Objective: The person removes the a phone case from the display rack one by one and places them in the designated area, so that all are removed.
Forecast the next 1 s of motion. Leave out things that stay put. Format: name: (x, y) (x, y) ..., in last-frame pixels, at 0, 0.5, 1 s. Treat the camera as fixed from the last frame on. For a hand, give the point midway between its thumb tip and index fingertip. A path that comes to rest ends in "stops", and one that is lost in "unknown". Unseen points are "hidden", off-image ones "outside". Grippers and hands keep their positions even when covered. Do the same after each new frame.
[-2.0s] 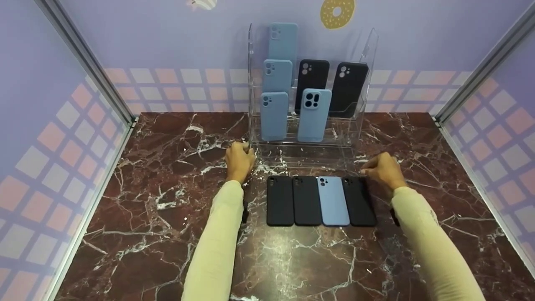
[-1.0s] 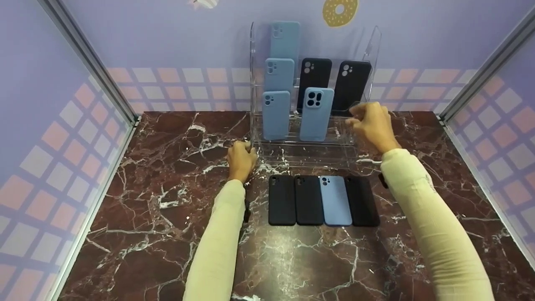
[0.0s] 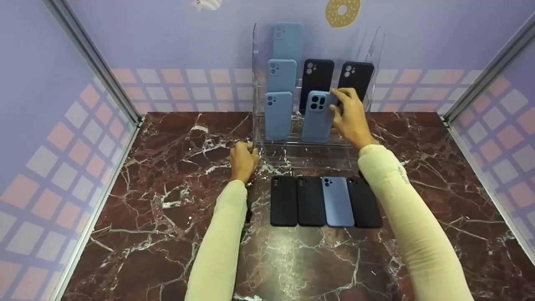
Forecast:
right hand: (328, 95) (333, 99) (341, 95)

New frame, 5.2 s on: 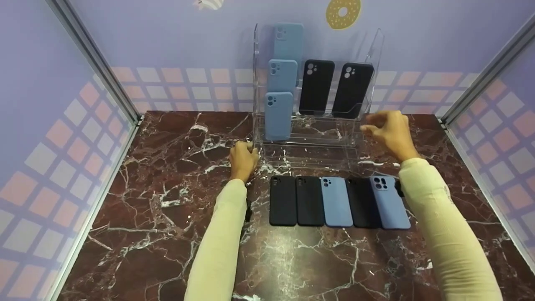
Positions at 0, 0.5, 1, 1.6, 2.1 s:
right hand: (361, 120) (317, 98) (288, 100) (283, 97) (287, 104)

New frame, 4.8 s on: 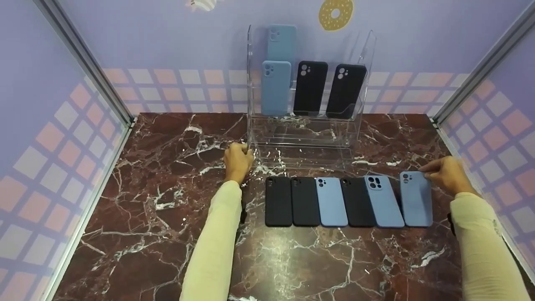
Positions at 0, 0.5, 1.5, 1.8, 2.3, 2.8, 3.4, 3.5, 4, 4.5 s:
left hand: (249, 148) (249, 150) (249, 149) (249, 149) (249, 146) (249, 148) (248, 143) (247, 139) (293, 92) (336, 76)
right hand: (418, 170) (411, 172) (406, 161) (386, 153) (353, 149) (346, 150) stops

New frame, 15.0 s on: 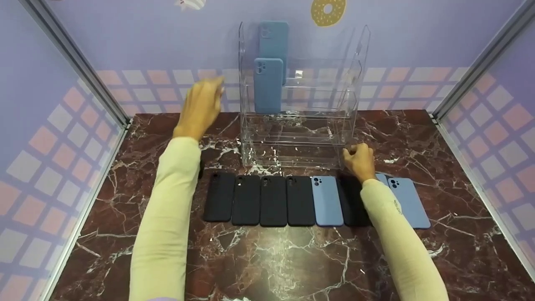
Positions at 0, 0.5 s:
left hand: (222, 83) (255, 54)

